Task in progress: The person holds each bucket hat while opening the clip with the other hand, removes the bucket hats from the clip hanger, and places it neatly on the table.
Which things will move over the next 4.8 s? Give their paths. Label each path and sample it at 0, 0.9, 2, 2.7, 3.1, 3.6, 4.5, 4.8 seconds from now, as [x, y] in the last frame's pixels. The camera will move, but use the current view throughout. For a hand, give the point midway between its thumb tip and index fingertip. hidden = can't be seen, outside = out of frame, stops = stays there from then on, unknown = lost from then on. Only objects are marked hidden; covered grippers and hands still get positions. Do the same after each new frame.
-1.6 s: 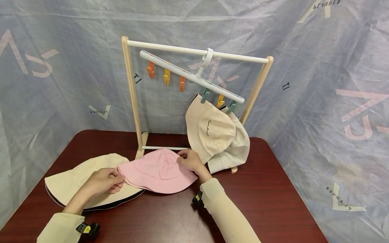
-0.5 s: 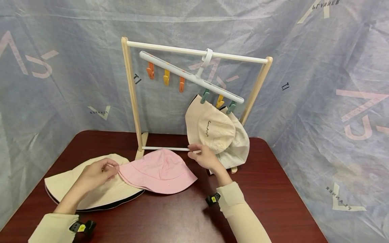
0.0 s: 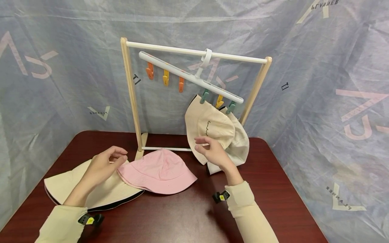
left hand: [126, 155] [156, 131] [182, 109] [193, 104] stops
right hand: [196, 143] [210, 124] [214, 107] [213, 105] unknown

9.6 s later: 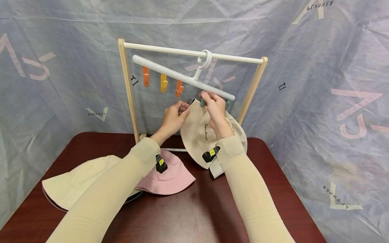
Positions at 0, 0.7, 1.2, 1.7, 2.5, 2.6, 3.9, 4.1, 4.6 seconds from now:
left hand: [190, 108] [189, 109] [188, 110] [187, 111] [185, 112] [184, 113] [181, 114] stops

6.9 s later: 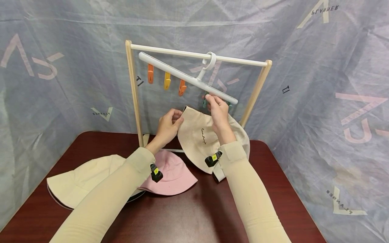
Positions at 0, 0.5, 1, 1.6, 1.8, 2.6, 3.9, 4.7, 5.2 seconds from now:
cream bucket hat with black script: [202, 139] [202, 139] [202, 140] [202, 140] [202, 140] [201, 140] [196, 142] [194, 142] [193, 143]
right hand: [206, 96] [206, 97] [207, 96] [208, 95] [208, 96] [212, 107] [231, 134] [223, 147] [220, 150]

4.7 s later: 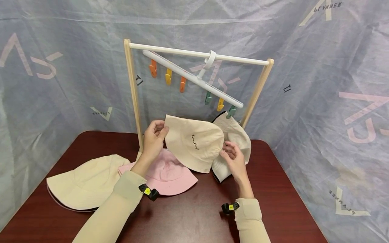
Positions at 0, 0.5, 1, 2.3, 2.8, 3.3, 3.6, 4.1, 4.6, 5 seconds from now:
cream bucket hat with black script: [194, 142] [194, 143] [195, 143] [204, 151] [205, 153] [207, 157] [206, 158] [209, 162] [210, 168] [211, 171]
left hand: [167, 125] [167, 126] [167, 127] [174, 141] [173, 144] [172, 149] [172, 151] [172, 153] [174, 160] [176, 163]
right hand: [223, 147] [221, 150] [222, 149] [231, 149] [233, 148] [234, 151] [234, 151] [234, 154] [234, 158] [233, 158]

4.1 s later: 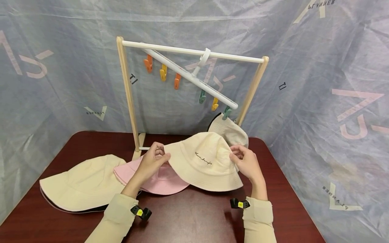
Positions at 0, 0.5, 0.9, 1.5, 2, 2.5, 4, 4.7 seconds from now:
cream bucket hat with black script: [205, 161] [207, 167] [207, 170] [208, 169] [208, 168] [209, 169] [209, 172] [209, 172]
left hand: [168, 152] [170, 159] [172, 162] [174, 167] [175, 167] [175, 168] [174, 173] [173, 171]

